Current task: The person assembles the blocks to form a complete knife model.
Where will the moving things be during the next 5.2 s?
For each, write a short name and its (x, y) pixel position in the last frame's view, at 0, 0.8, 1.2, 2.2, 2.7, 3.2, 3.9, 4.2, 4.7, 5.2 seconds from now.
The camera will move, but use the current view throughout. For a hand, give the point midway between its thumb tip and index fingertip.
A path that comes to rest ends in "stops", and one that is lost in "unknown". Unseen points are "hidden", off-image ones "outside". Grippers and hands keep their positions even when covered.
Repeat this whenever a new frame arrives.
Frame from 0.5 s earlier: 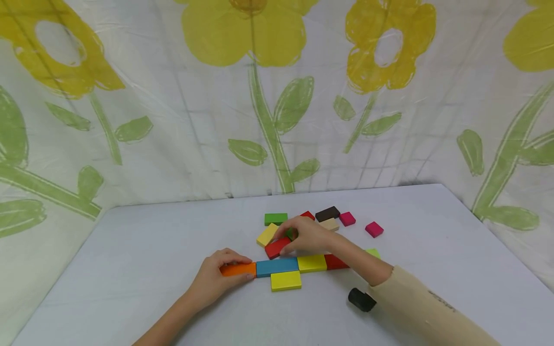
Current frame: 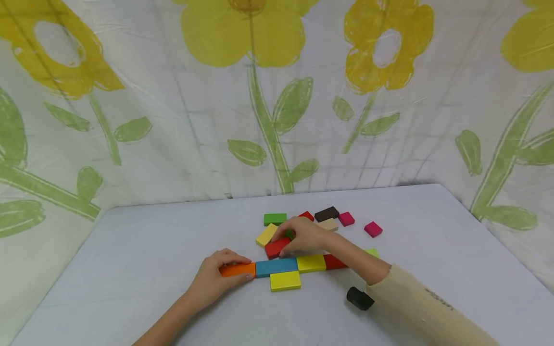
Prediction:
red rectangular block: (279, 247) (285, 270) (286, 284) (287, 297) stops
right hand: (272, 250) (279, 271) (280, 284) (280, 300) (279, 299) (279, 298) (282, 290) (284, 269) (286, 235) (286, 232)

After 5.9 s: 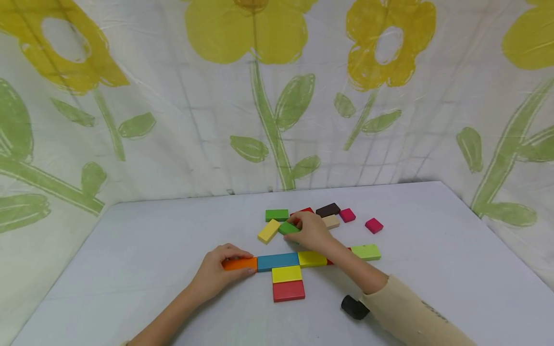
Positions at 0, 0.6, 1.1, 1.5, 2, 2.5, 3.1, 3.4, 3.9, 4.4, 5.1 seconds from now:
green rectangular block: (291, 230) (294, 235) (293, 255) (292, 276) (291, 298) (290, 308) stops
left hand: (251, 263) (251, 263) (251, 263) (251, 263) (251, 264) (251, 264) (251, 263) (251, 264) (251, 263) (250, 260) (270, 274)
right hand: (283, 230) (285, 235) (283, 255) (279, 279) (277, 302) (277, 313) (278, 312) (278, 312) (278, 312) (279, 302) (296, 267)

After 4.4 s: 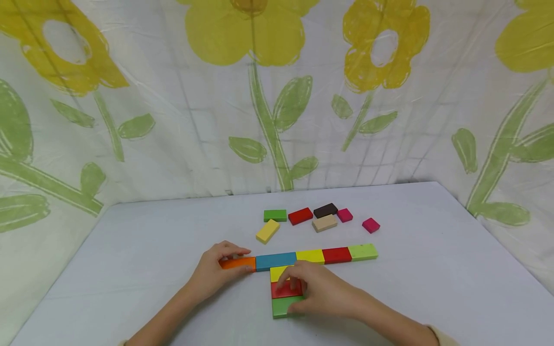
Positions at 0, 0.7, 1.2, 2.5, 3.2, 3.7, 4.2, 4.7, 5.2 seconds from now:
red rectangular block: (300, 216) (300, 216) (300, 216) (300, 216) (300, 215) (299, 213) (304, 225) (311, 242) (313, 256)
left hand: (248, 260) (268, 273) (278, 287) stops
right hand: (277, 300) (294, 266) (307, 243) (295, 210) (293, 217) (293, 214) (298, 225) (304, 242) (306, 258)

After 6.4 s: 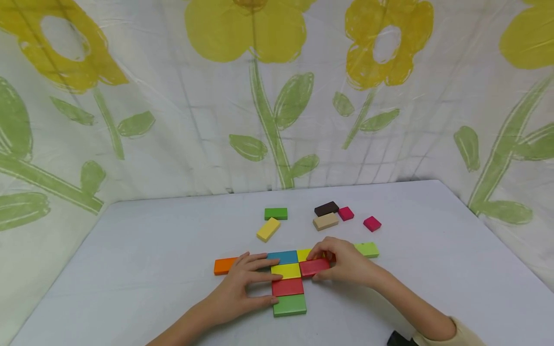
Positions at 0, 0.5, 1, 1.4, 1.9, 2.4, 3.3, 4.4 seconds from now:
right hand: (307, 269) (307, 270) (308, 271) (309, 270) (309, 271) (311, 264) (325, 220) (324, 225)

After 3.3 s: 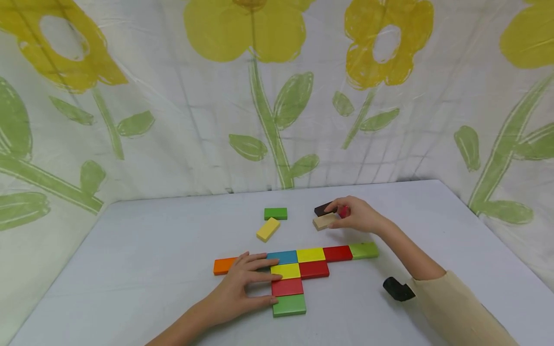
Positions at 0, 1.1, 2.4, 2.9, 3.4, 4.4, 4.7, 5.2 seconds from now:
beige wooden block: (325, 221) (326, 222) (327, 230) (327, 246) (322, 267) (321, 283) stops
right hand: (324, 219) (323, 225) (325, 232) (324, 248) (319, 267) (318, 284) stops

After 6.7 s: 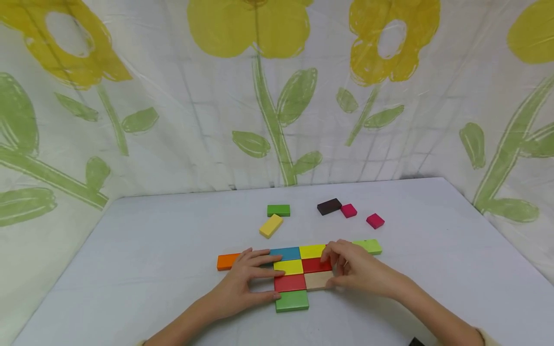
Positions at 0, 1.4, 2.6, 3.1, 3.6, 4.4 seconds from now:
pale yellow block: (271, 225) (271, 225) (276, 228) (283, 233) (293, 241) (313, 255)
right hand: (320, 273) (269, 226) (270, 230) (277, 235) (287, 242) (306, 259)

